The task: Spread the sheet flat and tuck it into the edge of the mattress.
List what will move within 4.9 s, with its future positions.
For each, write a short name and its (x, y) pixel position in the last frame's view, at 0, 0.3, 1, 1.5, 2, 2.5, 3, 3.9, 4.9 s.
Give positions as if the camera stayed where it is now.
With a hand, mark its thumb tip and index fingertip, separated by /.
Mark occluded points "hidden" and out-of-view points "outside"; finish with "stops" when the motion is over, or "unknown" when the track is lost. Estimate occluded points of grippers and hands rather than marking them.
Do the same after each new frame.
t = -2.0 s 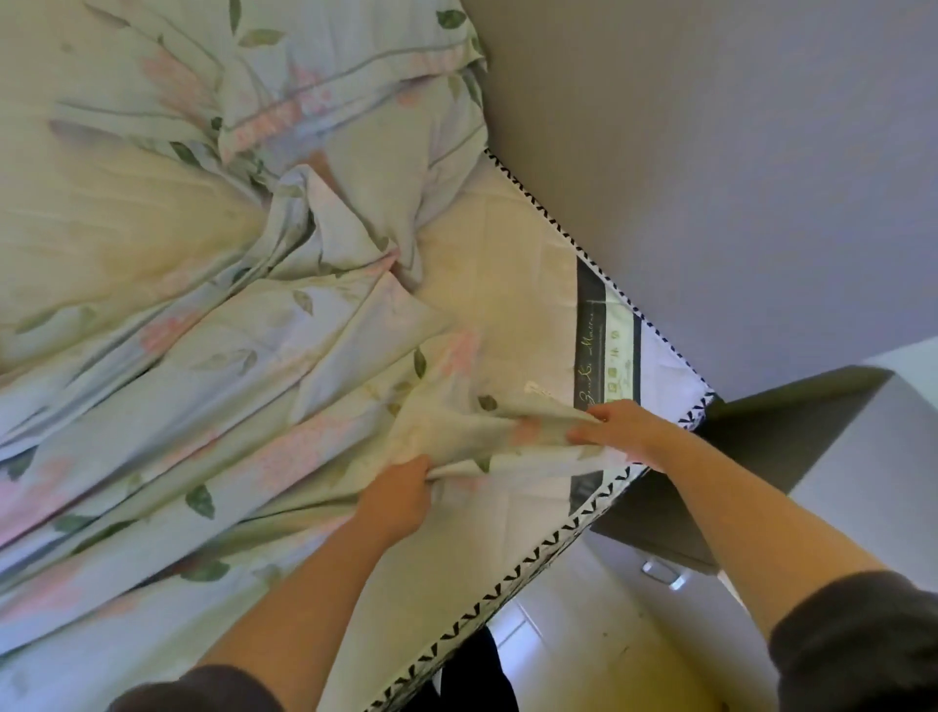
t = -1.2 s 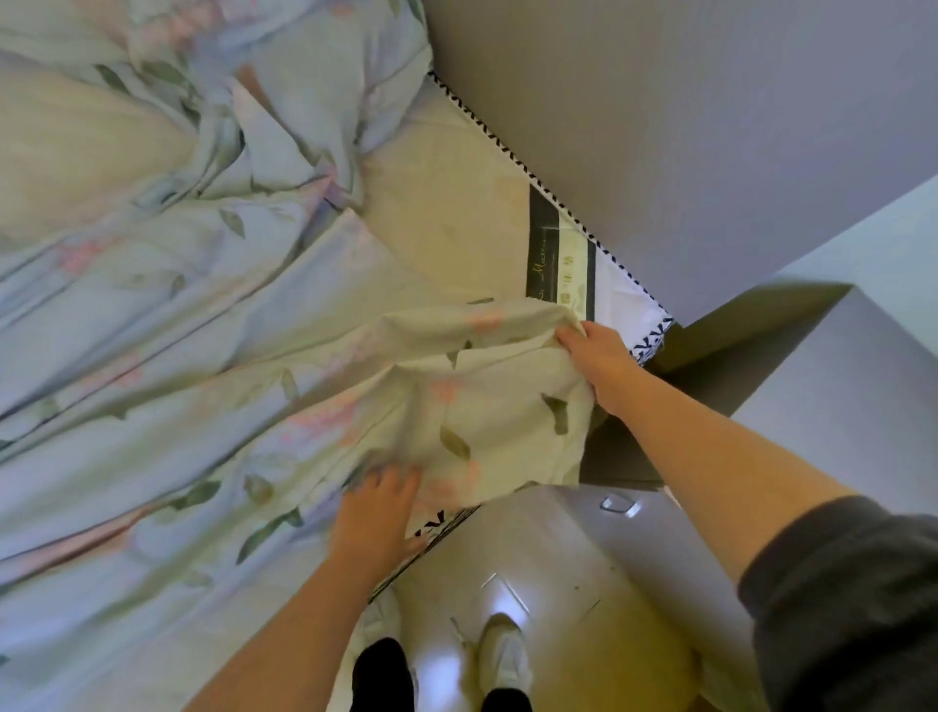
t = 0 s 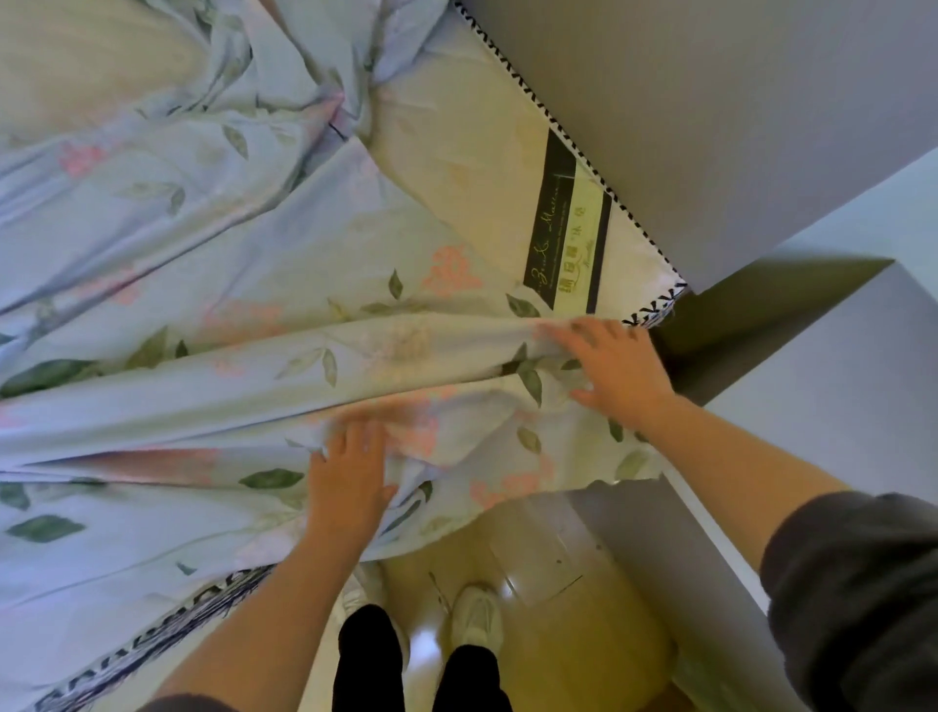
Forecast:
floral bed sheet: (264, 352) (250, 342) (192, 333) (78, 385) outside outside (18, 500) (288, 252) (478, 288)
left hand: (388, 489)/(367, 445) (380, 456)/(387, 450) (314, 533)/(322, 513) (52, 627)/(75, 583) outside outside outside (421, 250)/(452, 224) (492, 153)/(505, 130)
right hand: (567, 384)/(555, 325) (547, 348)/(558, 327) (518, 393)/(500, 359) (300, 565)/(280, 529) (257, 581)/(256, 580) (230, 600)/(235, 605) (257, 665)/(270, 662) (561, 305)/(567, 311) (670, 313)/(667, 316)

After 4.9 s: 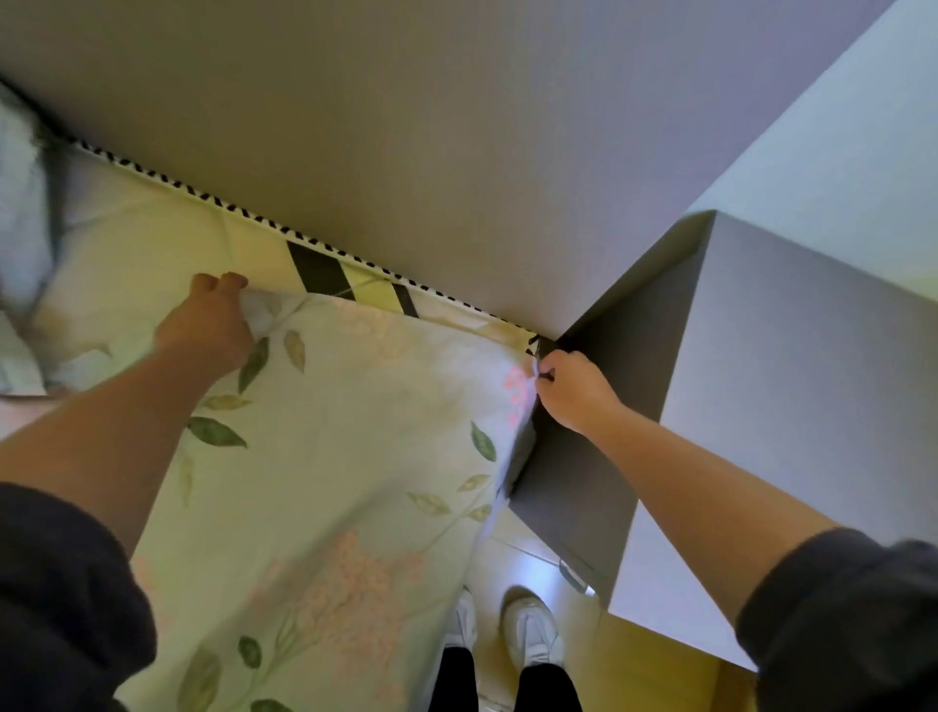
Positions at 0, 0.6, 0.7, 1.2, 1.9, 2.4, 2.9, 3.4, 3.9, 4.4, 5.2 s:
floral bed sheet: (322, 499) (266, 464) (247, 433) (270, 451) (323, 429) (345, 432) (352, 453) (321, 446) (309, 420) (255, 432) (163, 429)
left hand: (235, 322)/(235, 279) (50, 265)/(70, 269) (7, 184)/(48, 188) (171, 270)/(176, 215) (299, 236)/(307, 238) (295, 237)/(295, 239) (328, 256)/(329, 256) (252, 223)/(248, 217) (229, 250)/(218, 204) (51, 264)/(50, 274) (13, 216)/(23, 198)
right hand: (545, 377)/(543, 373) (416, 310)/(414, 323) (411, 291)/(403, 302) (427, 307)/(434, 317) (510, 315)/(505, 328) (503, 333)/(515, 351) (561, 363)/(566, 377) (530, 312)/(523, 318) (468, 331)/(466, 296) (309, 280)/(294, 272) (232, 273)/(228, 256)

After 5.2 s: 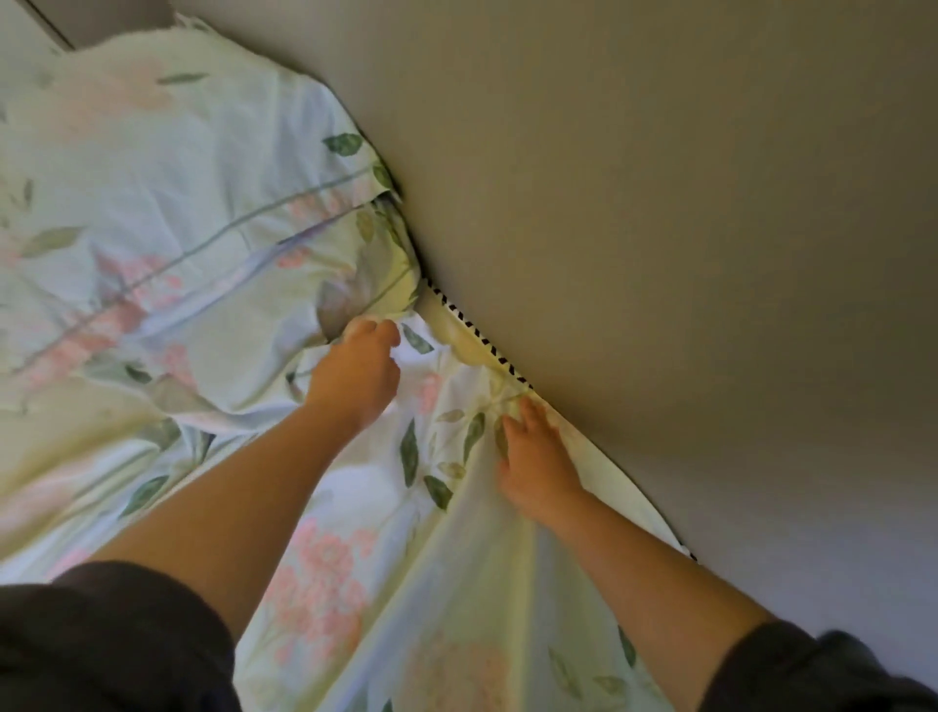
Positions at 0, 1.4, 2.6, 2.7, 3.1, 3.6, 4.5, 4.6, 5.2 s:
floral bed sheet: (396, 573) (468, 451) (279, 421) (150, 415) outside stops
floral pillow: (191, 206) (191, 206) (191, 206) (191, 206) (214, 213) (192, 248) (176, 258) (192, 294) (221, 322)
left hand: (382, 355)/(390, 336) (432, 286)/(420, 287) (368, 296)/(365, 321) (291, 281)/(298, 301) (49, 190)/(40, 232) (15, 361)/(73, 354) outside/(14, 290) outside/(13, 360) outside/(13, 241)
right hand: (504, 446)/(501, 420) (498, 368)/(483, 365) (420, 340)/(435, 316) (380, 303)/(391, 280) (167, 186)/(231, 197) (292, 160)/(378, 160) (232, 236)/(272, 238) (243, 234)/(315, 267) (211, 159)/(256, 190)

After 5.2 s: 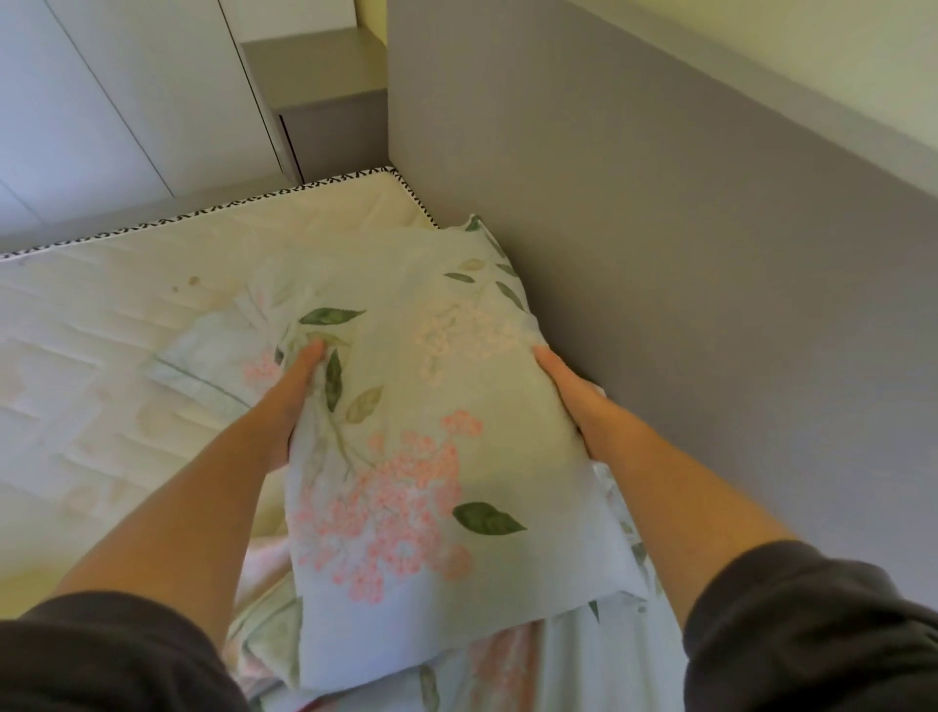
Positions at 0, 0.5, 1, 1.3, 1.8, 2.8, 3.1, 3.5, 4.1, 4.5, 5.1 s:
floral bed sheet: (528, 668) (528, 668) (528, 668) (528, 668) outside outside outside outside (249, 688) outside outside
floral pillow: (440, 448) (480, 488) (640, 632) (664, 704) (638, 711) (711, 604) stops
left hand: (331, 346)/(358, 372) (363, 351)/(385, 377) outside/(625, 711) outside outside (31, 633)/(31, 598) (87, 650)/(73, 615) (68, 634)/(5, 587) (115, 582)/(82, 564) outside outside
right hand: (529, 351)/(530, 366) (586, 372)/(580, 379) outside/(911, 556) outside outside/(759, 653) (220, 607)/(220, 589) (228, 591)/(229, 560) (281, 563)/(291, 512) (344, 500)/(354, 475) outside/(319, 657) outside

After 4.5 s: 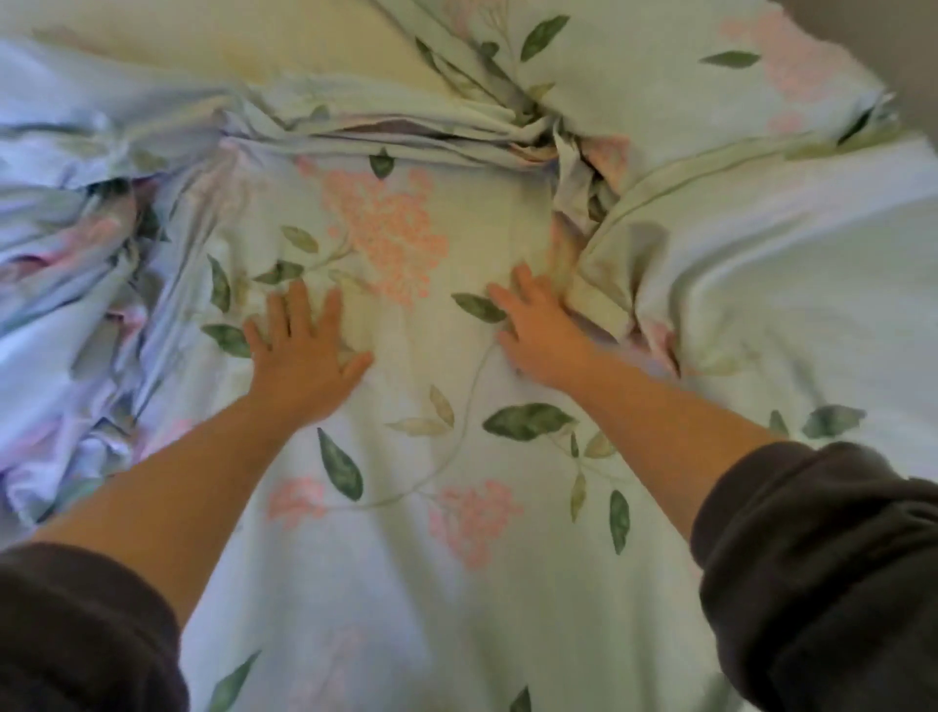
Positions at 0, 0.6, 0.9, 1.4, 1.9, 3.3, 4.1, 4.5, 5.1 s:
floral bed sheet: (366, 382) (319, 645) outside outside outside outside outside hidden hidden
left hand: (366, 350)/(329, 287) (221, 679)/(166, 665) outside outside outside outside unknown
right hand: (504, 325)/(491, 278) outside/(532, 614) outside/(513, 646) outside outside outside outside outside outside

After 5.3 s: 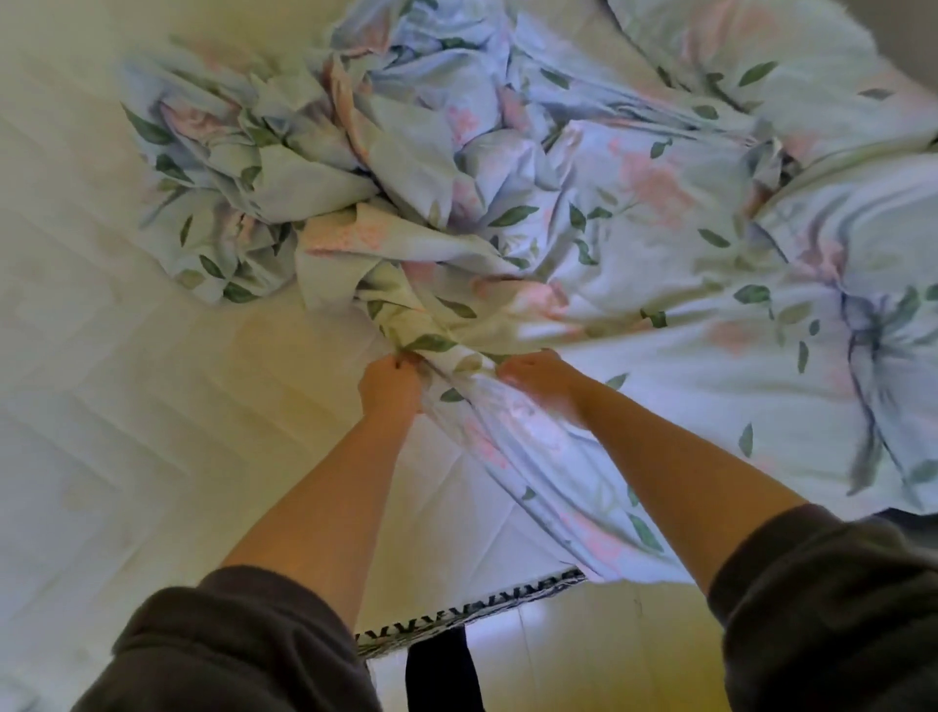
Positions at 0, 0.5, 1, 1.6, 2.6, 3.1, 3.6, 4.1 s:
floral bed sheet: (528, 279) (497, 312) (476, 350) (438, 375) (373, 354) (289, 324) (275, 332) (246, 369)
left hand: (406, 356)/(418, 374) (304, 438)/(322, 426) (191, 451)/(236, 425) (220, 526)/(251, 537) (106, 481)/(108, 484) (139, 428)/(126, 419) (108, 436)/(119, 451) outside
right hand: (506, 375)/(522, 382) (356, 530)/(372, 436) (361, 543)/(359, 497) (250, 444)/(322, 371) (375, 343)/(390, 332) (216, 339)/(215, 307) (107, 286)/(92, 234) (217, 240)/(226, 202)

